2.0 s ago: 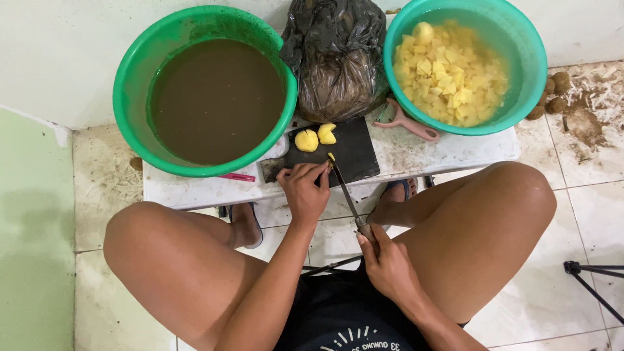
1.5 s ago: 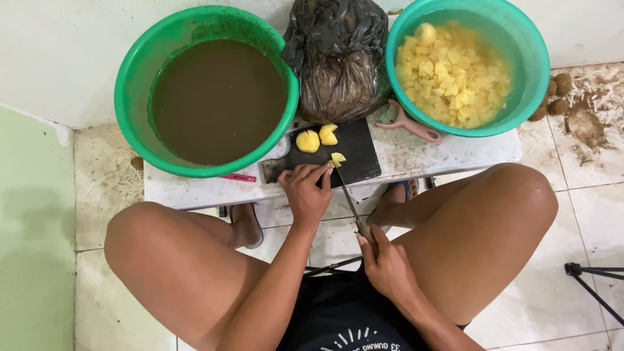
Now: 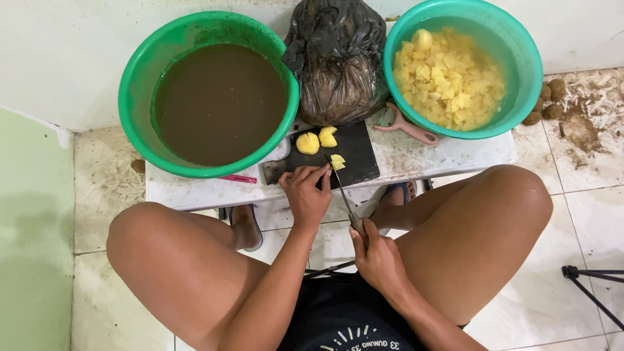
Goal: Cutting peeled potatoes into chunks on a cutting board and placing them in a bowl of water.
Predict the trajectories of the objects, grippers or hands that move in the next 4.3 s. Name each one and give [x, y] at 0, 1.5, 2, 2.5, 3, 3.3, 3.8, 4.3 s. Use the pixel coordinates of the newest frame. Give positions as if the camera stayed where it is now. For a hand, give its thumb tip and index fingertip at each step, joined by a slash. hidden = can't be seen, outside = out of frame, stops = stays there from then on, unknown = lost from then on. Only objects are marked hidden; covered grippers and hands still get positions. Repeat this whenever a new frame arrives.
right hand: [354, 234]/[359, 225] [358, 241]/[364, 241] [364, 246]/[366, 244] [367, 248]/[369, 238] [364, 246]/[365, 236] [358, 236]/[363, 241] [366, 246]/[365, 243] [366, 248]/[367, 237]

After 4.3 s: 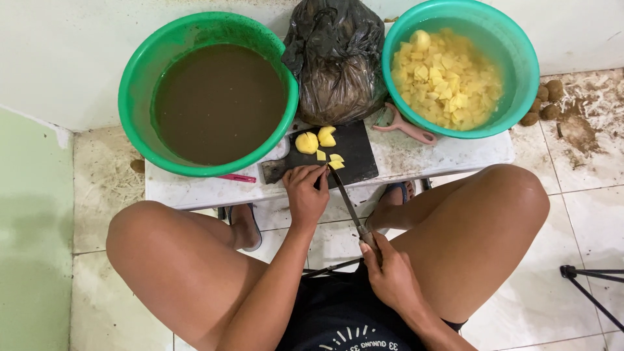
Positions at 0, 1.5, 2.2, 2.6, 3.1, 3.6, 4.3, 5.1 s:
small peeled potato piece: [327, 169] [325, 169] [312, 166] [316, 166] [320, 167] stops
left hand: [326, 173]/[327, 167] [326, 173]/[326, 168] [310, 167]/[311, 160] [314, 168]/[314, 163] [319, 170]/[319, 167] stops

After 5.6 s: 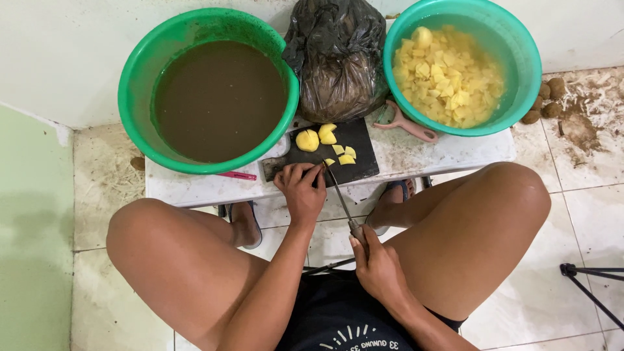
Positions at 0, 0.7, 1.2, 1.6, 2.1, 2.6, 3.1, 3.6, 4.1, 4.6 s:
kitchen knife: [346, 210] [354, 207] [347, 208] [369, 205] [386, 199] [372, 205] [366, 199] stops
left hand: [321, 170]/[324, 167] [326, 168]/[324, 167] [304, 175]/[312, 159] [310, 177]/[319, 161] [365, 181]/[366, 165] [329, 167]/[326, 150] [324, 161]/[324, 146] [332, 146]/[331, 131] [335, 146]/[329, 134] [333, 150]/[328, 145]
right hand: [353, 242]/[357, 234] [364, 241]/[365, 232] [355, 235]/[361, 224] [371, 230]/[379, 213] [398, 231]/[403, 207] [384, 243]/[391, 218] [374, 234]/[383, 211] [375, 233]/[383, 213] stops

